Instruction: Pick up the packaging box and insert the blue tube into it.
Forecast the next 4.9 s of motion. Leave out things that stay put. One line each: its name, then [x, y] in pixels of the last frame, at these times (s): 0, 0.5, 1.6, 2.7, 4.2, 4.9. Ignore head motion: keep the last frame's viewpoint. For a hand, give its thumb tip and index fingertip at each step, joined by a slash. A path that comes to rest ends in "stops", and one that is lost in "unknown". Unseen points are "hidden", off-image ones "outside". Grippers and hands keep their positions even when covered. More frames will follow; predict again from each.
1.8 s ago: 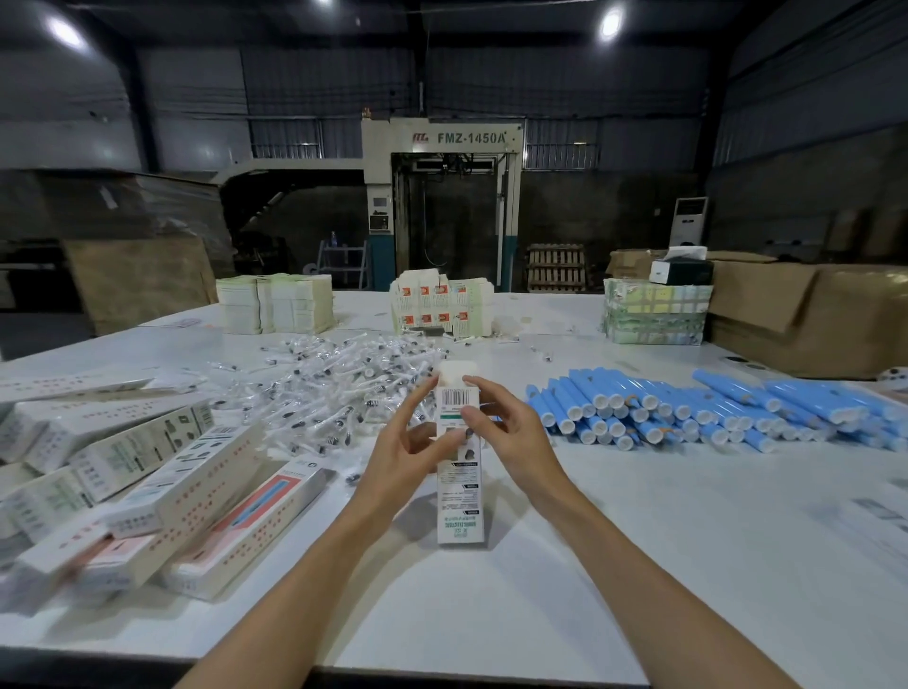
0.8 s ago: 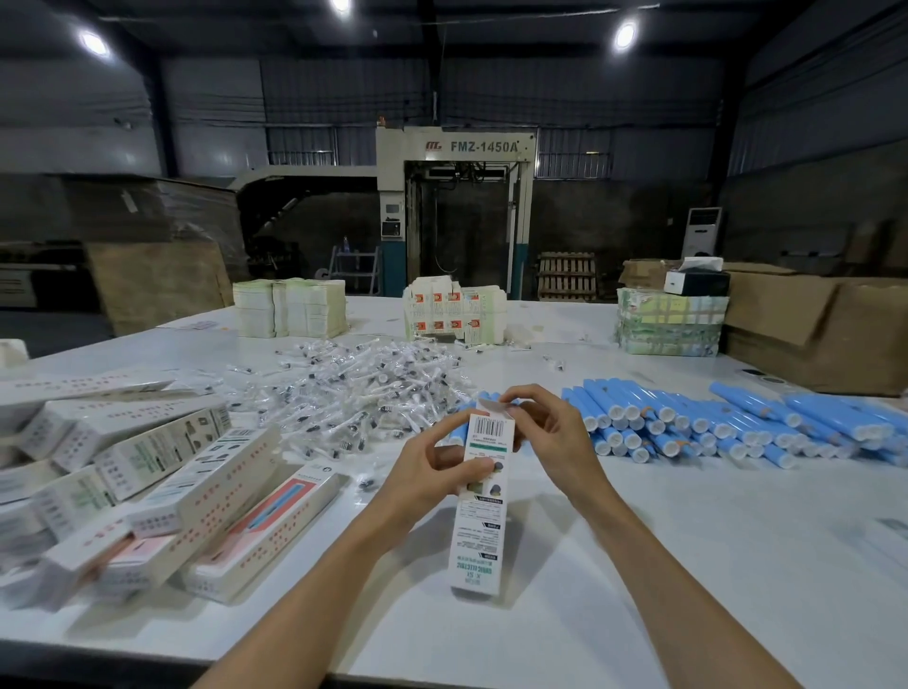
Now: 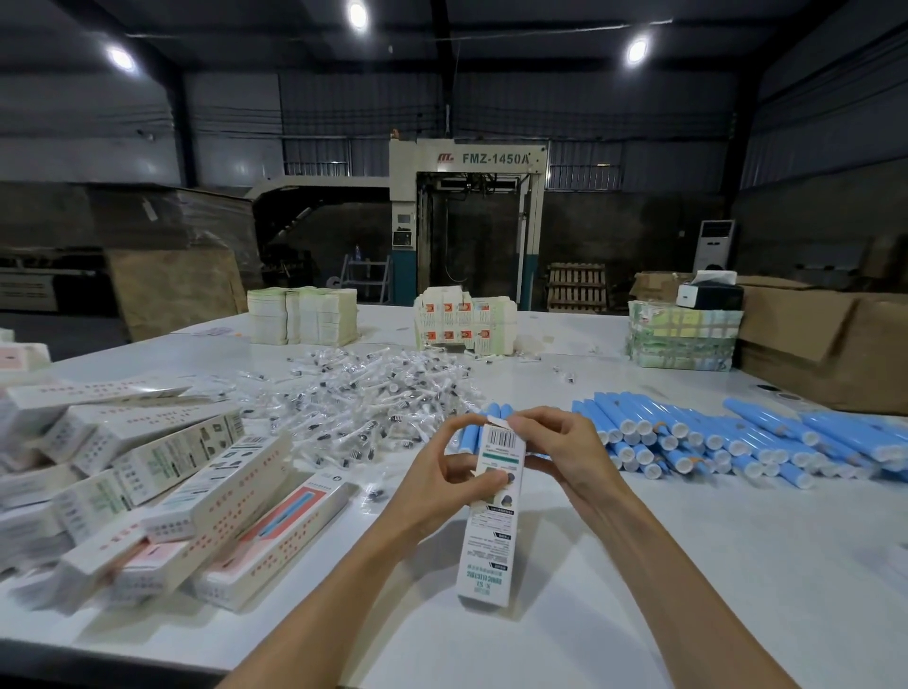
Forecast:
white printed packaging box: [492, 514] [493, 516] [475, 494] outside hidden hidden
white printed packaging box: [218, 486] [218, 486] [218, 486] [218, 486] [218, 486] [248, 486]
left hand: [504, 473]/[487, 424] [504, 476]/[491, 416] [479, 463]/[446, 436] [454, 492]/[458, 473] [437, 478]/[440, 463] [359, 465]/[341, 467]
right hand: [510, 420]/[503, 426] [512, 425]/[500, 431] [475, 452]/[482, 418] [903, 500]/outside [522, 464]/[519, 482] [514, 469]/[504, 478]

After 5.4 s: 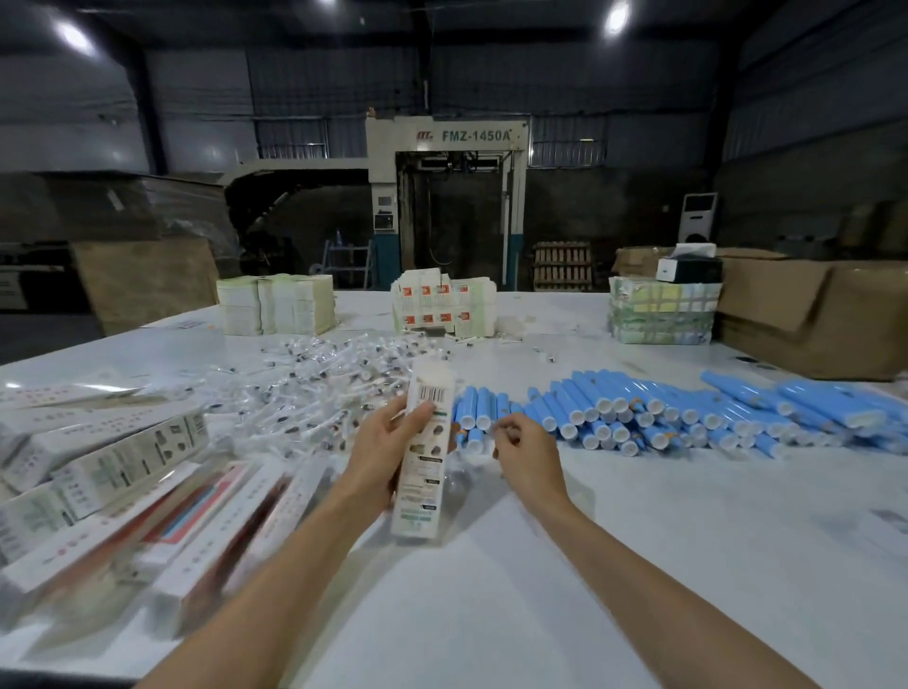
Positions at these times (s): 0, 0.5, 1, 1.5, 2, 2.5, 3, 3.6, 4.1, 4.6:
white printed packaging box: [424, 455] [404, 457] [411, 461] [426, 477] [425, 483] [384, 451] [394, 458] [418, 475] [423, 470] [424, 470]
blue tube with white cap: hidden [484, 400] [498, 364] [480, 334] [466, 354] hidden hidden hidden hidden hidden
applicator in clear wrapper: hidden hidden hidden hidden hidden [457, 476] [451, 475] [448, 337] [430, 376] hidden
left hand: [433, 406]/[434, 396] [414, 410]/[421, 409] [425, 412]/[430, 408] [446, 424]/[451, 408] [451, 424]/[454, 408] [389, 402]/[390, 393] [402, 408]/[402, 400] [439, 416]/[431, 400] [437, 414]/[430, 394] [437, 417]/[407, 375]
right hand: [502, 430]/[493, 429] [483, 401]/[494, 401] [503, 377]/[500, 388] [465, 344]/[492, 313] [455, 365]/[463, 364] [491, 382]/[480, 374] [478, 466]/[481, 476] [450, 335]/[474, 280] [440, 375]/[429, 367] [452, 415]/[456, 384]

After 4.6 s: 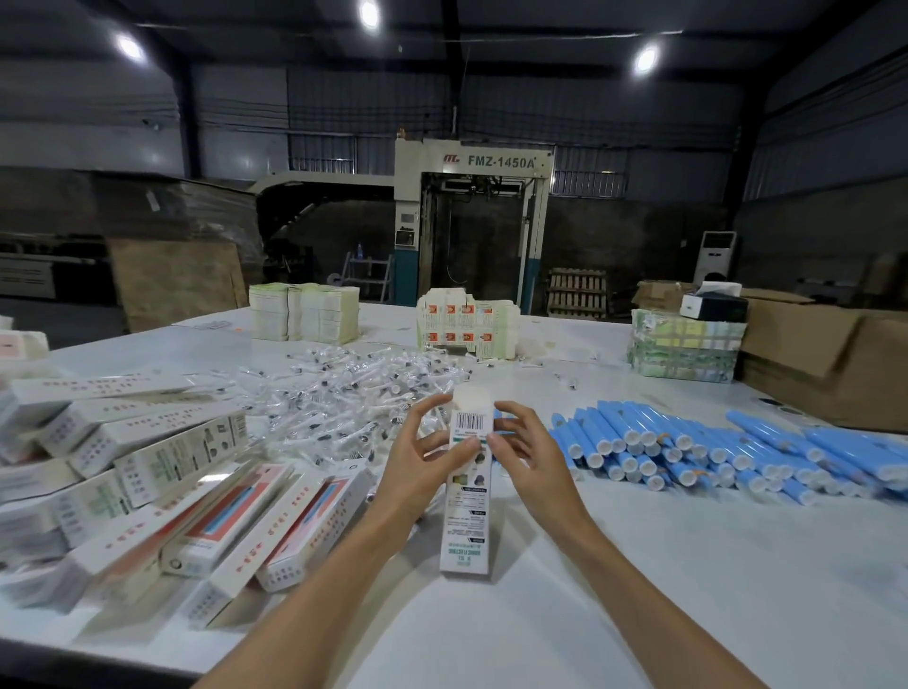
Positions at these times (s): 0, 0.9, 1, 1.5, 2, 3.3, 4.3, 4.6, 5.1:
white printed packaging box: [468, 487] [481, 526] [481, 526] [480, 518] [483, 524] [461, 478] outside outside outside
left hand: [477, 436]/[448, 393] [498, 460]/[493, 431] [498, 461]/[492, 432] [498, 458]/[481, 422] [506, 470]/[486, 414] [465, 449]/[435, 441] [470, 506]/[480, 500] [481, 505]/[487, 500] [472, 512]/[485, 508]
right hand: [490, 435]/[494, 405] [514, 429]/[506, 422] [515, 430]/[504, 424] [504, 419]/[497, 431] [510, 433]/[494, 430] [453, 493]/[467, 437] outside outside [895, 477]/[892, 469]

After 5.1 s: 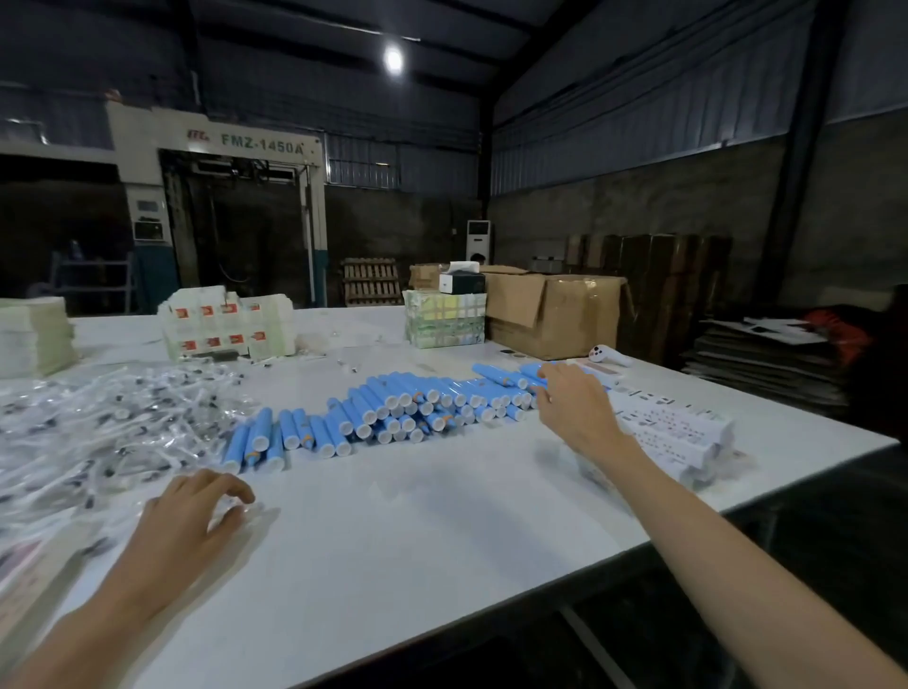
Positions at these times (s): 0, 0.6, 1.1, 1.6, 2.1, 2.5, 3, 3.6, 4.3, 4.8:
white printed packaging box: outside outside outside outside [175, 464] [167, 490] [177, 492] [225, 494] [234, 508] [215, 507]
blue tube with white cap: hidden hidden hidden hidden hidden [274, 425] [262, 425] [302, 379] [269, 364] [241, 404]
left hand: [233, 519]/[245, 509] [211, 518]/[221, 508] [91, 517]/[23, 521] [65, 501]/[15, 533] [162, 425]/[195, 429] [140, 450]/[181, 451] [153, 451]/[196, 451] [223, 453]/[239, 446] [231, 459]/[242, 440] [216, 455]/[238, 433]
right hand: [543, 385]/[544, 380] [258, 453]/[273, 482] [269, 464]/[284, 490] [267, 465]/[278, 492] [297, 445]/[299, 467] [268, 413]/[274, 411] [270, 424]/[280, 421] [311, 369]/[286, 383] [256, 366]/[276, 352] [232, 406]/[237, 377]

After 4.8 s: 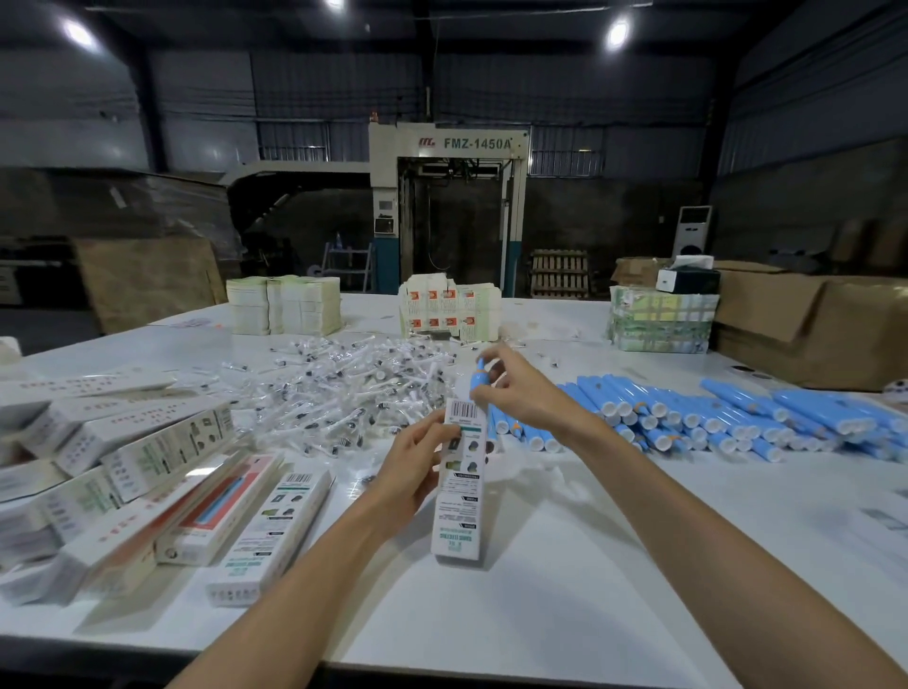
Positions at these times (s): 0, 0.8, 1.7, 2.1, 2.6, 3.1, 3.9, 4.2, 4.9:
white printed packaging box: [461, 477] [388, 439] [457, 461] [459, 459] [462, 469] [465, 484] [469, 498] stops
applicator in clear wrapper: hidden [453, 457] [465, 347] [459, 378] hidden hidden hidden hidden hidden
left hand: [461, 430]/[475, 413] [372, 405]/[387, 407] [454, 417]/[453, 400] [452, 417]/[450, 400] [459, 418]/[440, 379] [462, 427]/[461, 400] [473, 435]/[463, 407] [476, 437]/[465, 409] [480, 443]/[466, 402]
right hand: [473, 387]/[478, 360] [457, 462]/[468, 468] [462, 350]/[468, 325] [459, 375]/[455, 377] [467, 420]/[476, 385] [474, 424]/[469, 413] [496, 397]/[481, 405] [494, 397]/[482, 410] [492, 419]/[472, 414]

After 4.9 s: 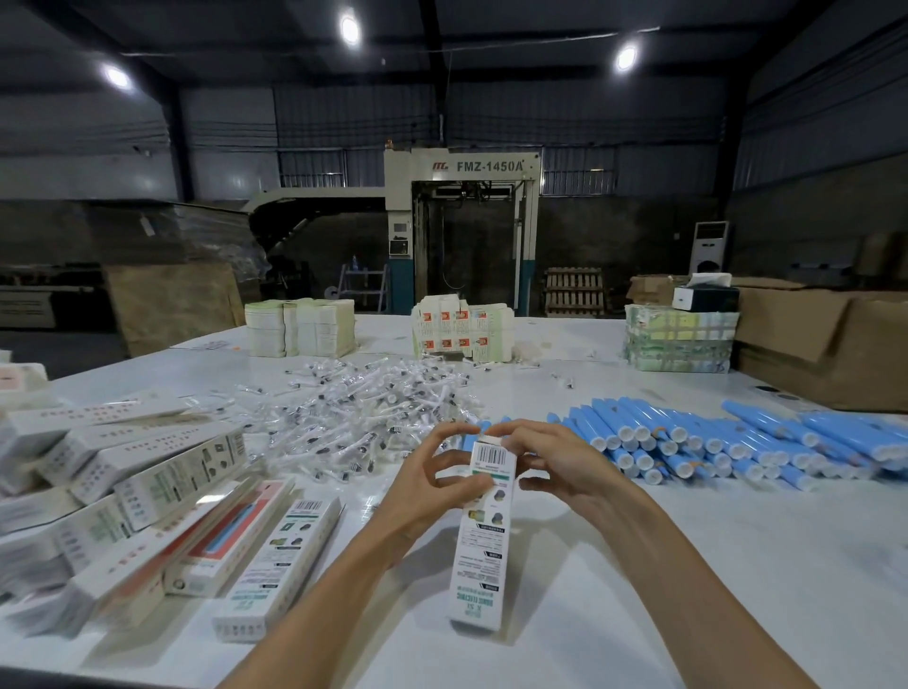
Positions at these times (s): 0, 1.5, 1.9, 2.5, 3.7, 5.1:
white printed packaging box: [485, 534] [487, 547] [482, 539] [483, 541] [495, 545] outside
left hand: [491, 472]/[477, 429] [493, 475]/[488, 444] [490, 469]/[483, 438] [490, 472]/[484, 446] [491, 458]/[488, 455] [545, 523]/[566, 507]
right hand: [503, 446]/[483, 441] [502, 454]/[488, 456] [501, 448]/[487, 448] [496, 445]/[480, 450] [495, 449]/[486, 452] outside

